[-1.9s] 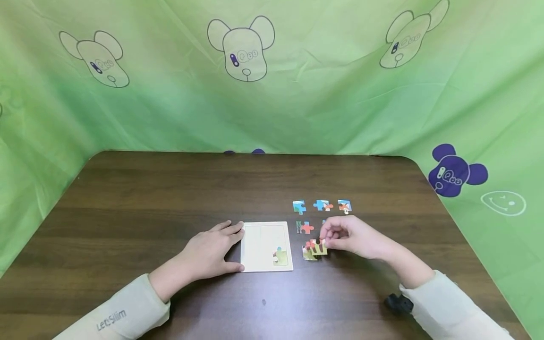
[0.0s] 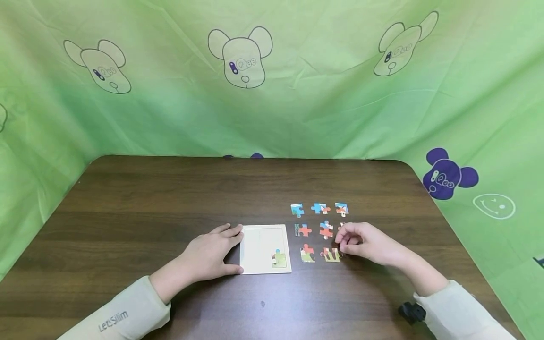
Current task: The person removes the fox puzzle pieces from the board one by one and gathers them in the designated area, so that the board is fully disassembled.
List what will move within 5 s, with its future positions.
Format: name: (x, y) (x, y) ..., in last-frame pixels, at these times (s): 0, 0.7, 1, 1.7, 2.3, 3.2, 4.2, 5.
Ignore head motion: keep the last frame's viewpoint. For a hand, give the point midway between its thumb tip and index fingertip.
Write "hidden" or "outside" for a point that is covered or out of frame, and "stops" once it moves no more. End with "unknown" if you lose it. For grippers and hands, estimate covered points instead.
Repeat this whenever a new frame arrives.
green corner puzzle piece with blue tab: (279, 259) (279, 259) (279, 259) (279, 259) (279, 259) (286, 255) (338, 238) (358, 249)
right hand: (352, 247) (312, 249) (296, 255) (292, 259) (291, 259) (298, 253) (348, 235) (367, 245)

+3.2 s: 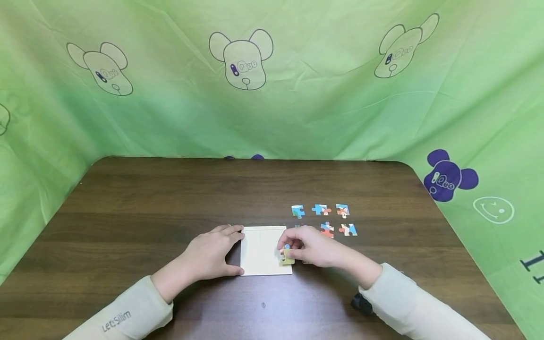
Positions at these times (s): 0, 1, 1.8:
green corner puzzle piece with blue tab: (286, 256) (338, 240) (358, 251)
right hand: (298, 254) (348, 236) (367, 247)

